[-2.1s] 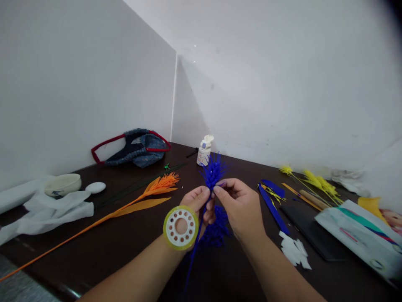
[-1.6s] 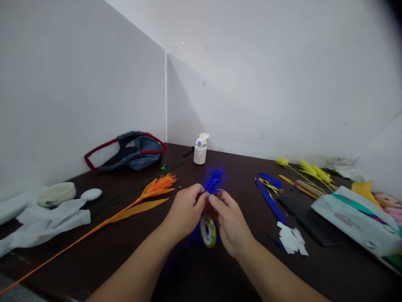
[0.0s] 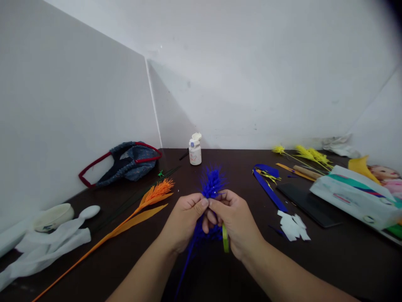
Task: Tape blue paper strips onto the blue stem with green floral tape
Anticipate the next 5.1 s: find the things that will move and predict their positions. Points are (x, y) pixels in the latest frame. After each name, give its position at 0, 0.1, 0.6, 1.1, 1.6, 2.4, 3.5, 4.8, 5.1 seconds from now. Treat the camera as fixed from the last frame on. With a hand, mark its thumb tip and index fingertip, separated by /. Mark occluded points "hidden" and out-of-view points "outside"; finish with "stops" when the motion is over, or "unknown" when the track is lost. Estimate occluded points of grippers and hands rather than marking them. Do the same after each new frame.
blue paper wheat stalk: (207, 201) (206, 201) (193, 190) (190, 192) (185, 189) (188, 190) (190, 191) (194, 194) (196, 195)
yellow-green tape roll: (225, 237) (224, 236) (207, 237) (163, 236) (159, 224) (164, 225) (165, 225) (167, 227) (170, 230)
small blue paper strip: hidden hidden hidden hidden hidden (230, 208) (231, 201) (197, 187) (198, 187)
left hand: (211, 199)/(212, 216) (209, 198)/(209, 216) (195, 188)/(198, 200) (193, 186)/(204, 199) (183, 183)/(188, 194) (189, 185)/(193, 195) (193, 188)/(196, 195) (194, 187)/(201, 198) (198, 188)/(200, 203)
right hand: (206, 199)/(214, 203) (207, 199)/(214, 203) (203, 216)/(205, 214) (175, 274)/(166, 223) (236, 212)/(229, 212) (236, 211)/(232, 210) (233, 200)/(233, 197) (204, 190)/(195, 189) (205, 190)/(197, 188)

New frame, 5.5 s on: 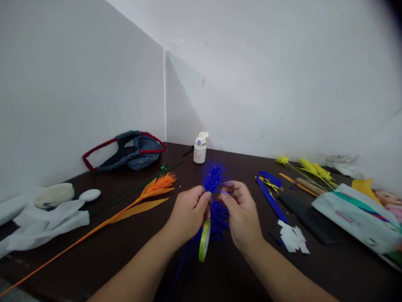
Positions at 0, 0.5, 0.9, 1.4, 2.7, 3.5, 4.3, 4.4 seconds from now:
blue paper wheat stalk: (209, 195) (216, 205) (218, 209) (224, 209) (200, 186) stops
yellow-green tape roll: (205, 239) (232, 240) (238, 240) (240, 240) (199, 231) (168, 209) stops
left hand: (211, 193)/(209, 208) (218, 204)/(213, 218) (219, 204)/(214, 218) (226, 199)/(225, 221) (205, 184)/(204, 194) (198, 180)/(200, 188) stops
right hand: (221, 193)/(223, 187) (218, 218)/(216, 212) (220, 210)/(223, 215) (226, 208)/(227, 211) (205, 218)/(203, 208) (238, 207)/(234, 208) (232, 208)/(228, 201) (237, 202)/(234, 197)

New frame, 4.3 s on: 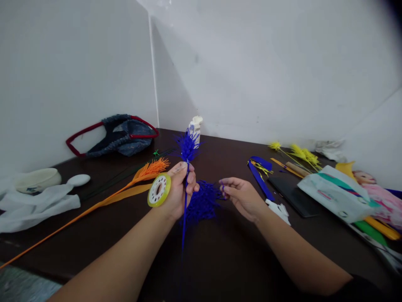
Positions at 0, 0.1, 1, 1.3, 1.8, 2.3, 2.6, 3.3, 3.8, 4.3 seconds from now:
blue paper wheat stalk: (188, 167) (188, 167) (192, 169) (193, 170) (194, 171) (193, 171) (199, 178) (209, 184) (210, 186) (213, 186)
yellow-green tape roll: (159, 190) (159, 190) (162, 191) (163, 191) (163, 191) (165, 193) (191, 210) (222, 212) stops
small blue paper strip: (222, 189) (224, 182) (196, 164) (196, 165) (198, 163) (199, 161) hidden hidden hidden hidden
left hand: (191, 162)/(192, 169) (191, 163)/(193, 170) (193, 165)/(194, 175) (195, 166)/(196, 176) (196, 167)/(198, 177) (196, 166)/(195, 179) (199, 177)/(195, 184) (211, 180)/(204, 192) (212, 179)/(207, 193) (215, 182)/(210, 193)
right hand: (222, 188)/(219, 183) (226, 182)/(224, 178) (200, 167)/(199, 163) (201, 167)/(199, 165) (199, 166)/(200, 163) (202, 164)/(203, 156) (205, 182)/(202, 182) (210, 186)/(213, 186) (211, 186)/(213, 187) (214, 186)/(222, 195)

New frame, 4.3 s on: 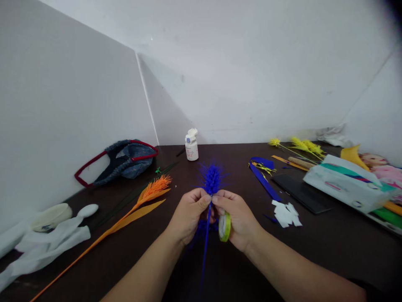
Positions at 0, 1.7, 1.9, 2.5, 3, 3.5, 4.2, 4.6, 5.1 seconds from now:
blue paper wheat stalk: (211, 199) (182, 184) (179, 183) (187, 186) (194, 192) stops
yellow-green tape roll: (224, 226) (158, 220) (155, 215) (163, 221) (168, 230) (170, 229) (168, 226) (168, 223) (169, 221)
small blue paper strip: hidden hidden hidden hidden (221, 210) (221, 199) (217, 195) (200, 183) (197, 182)
left hand: (212, 195)/(210, 205) (182, 181)/(184, 191) (182, 179)/(182, 187) (189, 184)/(189, 191) (194, 189)/(194, 197) (196, 190)/(196, 196) (195, 185)/(194, 196) stops
right hand: (211, 198)/(220, 206) (185, 222)/(177, 213) (225, 198)/(220, 199) (224, 217)/(221, 214) (222, 214)/(219, 213) (222, 199)/(219, 194) (217, 192)/(216, 190) (201, 183)/(201, 181) (202, 182)/(196, 182)

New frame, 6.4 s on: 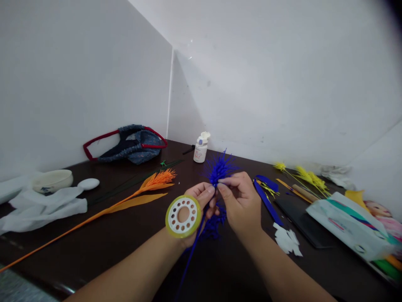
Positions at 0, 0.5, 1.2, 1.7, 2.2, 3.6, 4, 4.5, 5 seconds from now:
blue paper wheat stalk: (212, 190) (215, 196) (227, 207) (227, 205) (213, 191) (188, 197) (121, 265) outside (182, 280)
yellow-green tape roll: (183, 216) (222, 223) (232, 236) (235, 234) (237, 225) outside outside hidden outside
left hand: (217, 187)/(213, 201) (216, 196)/(213, 204) (227, 204)/(225, 215) (231, 204)/(224, 218) (215, 189)/(217, 202) (180, 197)/(184, 208) (123, 249)/(119, 270) outside (181, 265)/(186, 280)
right hand: (223, 185)/(220, 184) (222, 205)/(220, 203) (229, 207)/(235, 216) (229, 204)/(235, 210) (233, 217)/(230, 206) unknown

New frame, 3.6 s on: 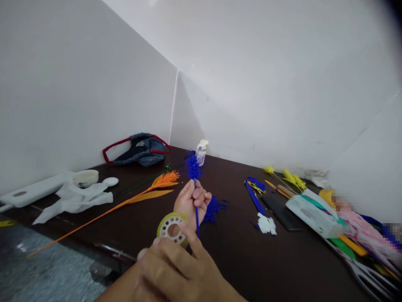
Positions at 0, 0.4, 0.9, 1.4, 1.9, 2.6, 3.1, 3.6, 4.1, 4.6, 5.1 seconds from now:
blue paper wheat stalk: (195, 184) (159, 217) (170, 255) (191, 235) (199, 224) (205, 192) (213, 182) (217, 192) stops
yellow-green tape roll: (174, 232) (126, 300) outside outside (178, 277) (177, 231) (188, 207) (188, 215) (189, 217) (190, 220) (217, 217)
small blue paper strip: hidden hidden hidden (208, 216) (219, 208) (224, 190) (225, 191) (226, 193) (224, 192) (223, 190) hidden
left hand: (190, 184)/(193, 189) (158, 211)/(161, 217) (169, 245)/(172, 256) (190, 227)/(194, 235) (200, 217)/(203, 224) (205, 187)/(209, 193) (214, 179)/(217, 185) (217, 188)/(220, 196) (220, 190)/(224, 198) (220, 190)/(221, 200) (219, 193)/(214, 201)
right hand: (153, 284)/(145, 285) outside/(223, 301) (204, 224)/(198, 213) (213, 219)/(207, 216) (220, 209)/(216, 206) (222, 193)/(221, 188) (226, 193)/(225, 190) (227, 194)/(228, 191) (227, 194)/(226, 192) (226, 193)/(227, 188) (219, 196)/(218, 194)

